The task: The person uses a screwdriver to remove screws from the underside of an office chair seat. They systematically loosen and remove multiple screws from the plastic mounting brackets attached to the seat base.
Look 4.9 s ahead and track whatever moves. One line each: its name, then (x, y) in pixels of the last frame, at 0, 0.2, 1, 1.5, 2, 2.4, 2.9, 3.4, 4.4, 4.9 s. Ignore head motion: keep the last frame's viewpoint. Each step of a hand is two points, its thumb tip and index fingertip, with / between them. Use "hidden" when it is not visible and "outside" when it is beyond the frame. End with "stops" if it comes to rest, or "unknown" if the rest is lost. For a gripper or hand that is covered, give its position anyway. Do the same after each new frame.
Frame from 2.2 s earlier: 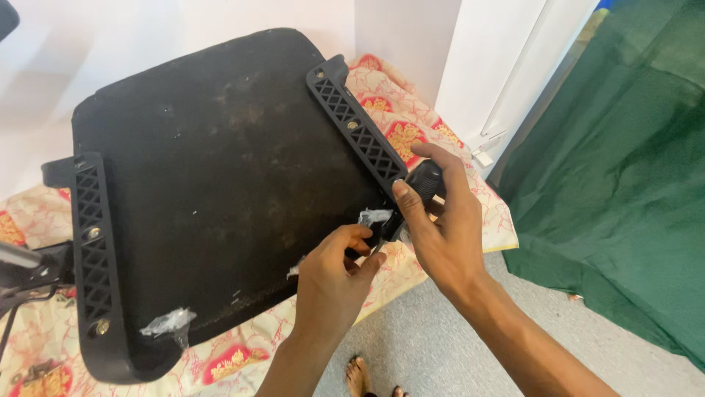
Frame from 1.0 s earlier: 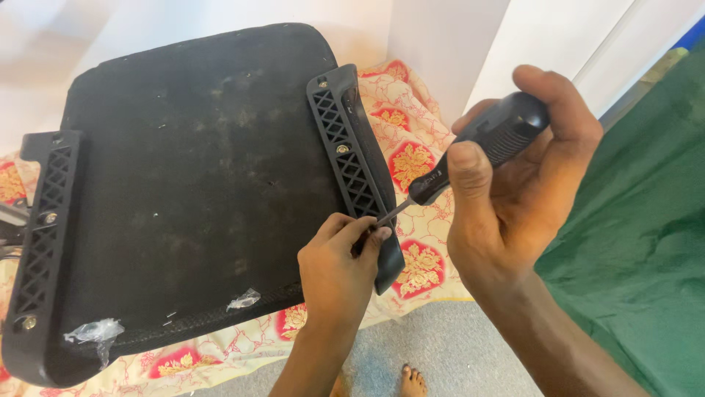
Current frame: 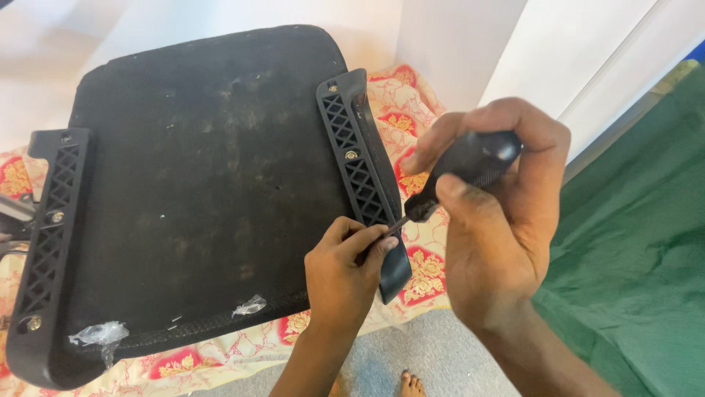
black-handled screwdriver: (438, 192) (428, 206) (391, 169) (392, 202) (402, 190) (396, 174) (405, 208) (438, 220) (514, 186) (514, 195)
metal screw: hidden hidden hidden hidden hidden (376, 242) (373, 268) (369, 251) hidden hidden
left hand: (393, 239)/(382, 226) (391, 241)/(386, 229) (398, 246)/(382, 231) (387, 254)/(384, 241) (391, 245)/(384, 229) (390, 236)/(384, 220) (386, 247)/(383, 229) (384, 248)/(386, 225) (390, 245)/(383, 233) (389, 234)/(380, 217)
right hand: (453, 189)/(481, 131) (413, 208)/(419, 181) (453, 116)/(392, 120) (390, 157)/(375, 194) (437, 138)/(409, 132) (421, 62)/(392, 109) (419, 151)/(410, 134) (530, 202)/(493, 187) (610, 144)/(611, 183) (627, 143)/(616, 184)

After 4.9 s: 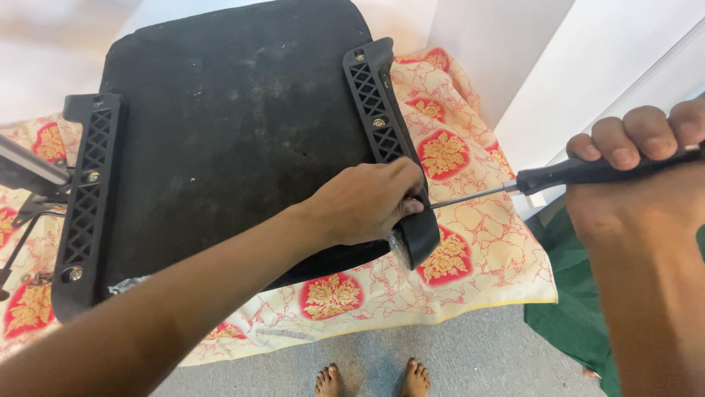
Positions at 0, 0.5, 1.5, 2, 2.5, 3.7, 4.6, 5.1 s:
black-handled screwdriver: (556, 176) (544, 202) hidden hidden (540, 285) hidden hidden hidden
metal screw: hidden (416, 213) (444, 229) (428, 230) (425, 216) (416, 221) (418, 216) (418, 223)
left hand: (422, 209)/(414, 191) (386, 275)/(383, 301) (418, 217)/(395, 215) (419, 218)/(397, 219) (416, 217)/(396, 209) stops
right hand: (693, 124)/(677, 167) outside/(657, 199) (611, 83)/(577, 115) (672, 59)/(521, 115) (643, 58)/(617, 149) (593, 43)/(532, 76) (552, 54)/(529, 79) (553, 89)/(516, 138)

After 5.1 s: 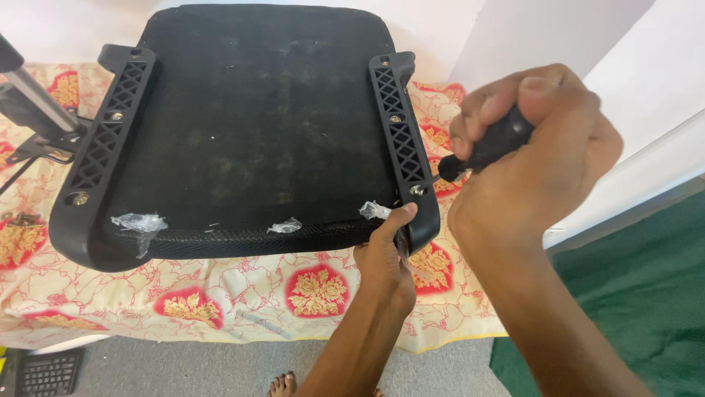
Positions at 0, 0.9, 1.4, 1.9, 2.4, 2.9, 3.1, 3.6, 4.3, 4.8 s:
black-handled screwdriver: (468, 160) (488, 226) (432, 248) (450, 266) (450, 266) (450, 266) (450, 266) (450, 266) (450, 266) (427, 244)
black office chair: (258, 124) (253, 125) (263, 123) (260, 124) (256, 116) (255, 111) (252, 110) (250, 112) (247, 114) (260, 118)
left hand: (409, 208)/(387, 202) (405, 212)/(390, 202) (407, 216)/(390, 207) (373, 200)/(380, 198) (372, 194)/(378, 195) (425, 209)/(402, 187) (422, 206)/(399, 182) (424, 205)/(401, 188) (423, 212)/(403, 191) (412, 220)/(393, 210)
right hand: (545, 82)/(510, 122) (497, 147)/(494, 155) (423, 201)/(434, 194) (437, 194)/(434, 183) (408, 198)/(403, 187) (415, 186)/(410, 187) (421, 167)/(463, 149) (410, 160)/(439, 170) (410, 168)/(428, 177) (412, 236)/(436, 227)

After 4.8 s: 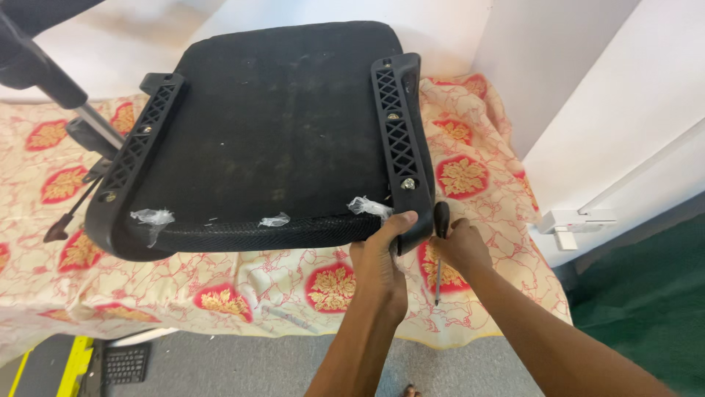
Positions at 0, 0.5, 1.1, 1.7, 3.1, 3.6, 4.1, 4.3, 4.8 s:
black-handled screwdriver: (441, 245) (444, 234) outside outside outside outside outside outside outside
black office chair: (273, 128) (283, 130) (262, 153) stops
metal screw: (393, 117) (393, 117) (393, 117) (378, 98) (371, 92) (375, 95) (372, 77) stops
left hand: (408, 218)/(394, 209) (413, 234)/(405, 256) (386, 245)/(360, 247) (389, 140)/(388, 129) (395, 151)/(396, 124) (394, 150)/(396, 126) (396, 146)/(393, 130) stops
right hand: (431, 237)/(458, 228) (439, 224)/(452, 233) (426, 51)/outside (405, 57)/outside outside outside outside outside outside

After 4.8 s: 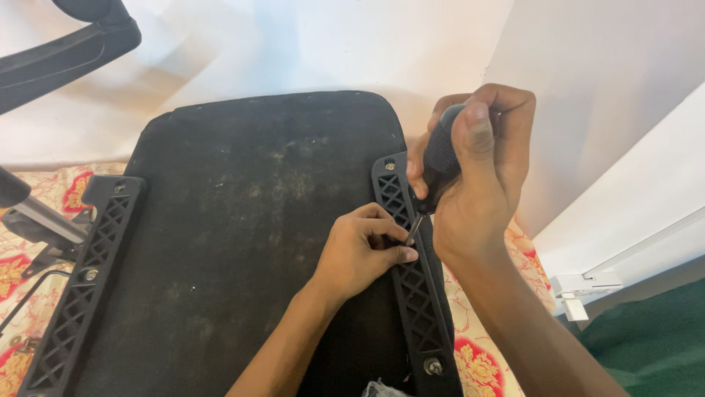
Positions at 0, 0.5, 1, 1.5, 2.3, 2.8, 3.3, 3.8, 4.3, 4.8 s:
metal screw: (408, 244) (408, 245) (406, 246) (405, 250) (405, 252) (409, 255) stops
left hand: (415, 257)/(408, 240) (414, 257)/(408, 239) (414, 258)/(408, 242) (416, 270)/(409, 244) stops
right hand: (485, 108)/(466, 113) (484, 116)/(453, 124) (519, 108)/(443, 118) (504, 114)/(464, 96) (433, 136)/(461, 84) (421, 164)/(455, 89) (415, 164)/(446, 102) (392, 168)/(432, 107) (418, 151)/(454, 97) (421, 141)/(443, 94)

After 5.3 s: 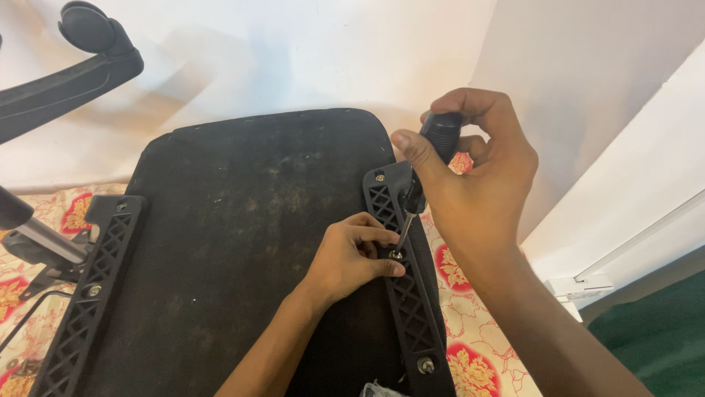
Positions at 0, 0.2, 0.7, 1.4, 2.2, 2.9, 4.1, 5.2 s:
black-handled screwdriver: (420, 185) (418, 183) (412, 180) (421, 185) (411, 206) (405, 193) (410, 193) (416, 188)
right hand: (401, 136)/(435, 113) (409, 140)/(430, 108) (381, 152)/(418, 105) (419, 143)/(433, 109) (385, 164)/(404, 125) (407, 160)/(412, 118) (405, 159)/(420, 112) (399, 154)/(420, 117)

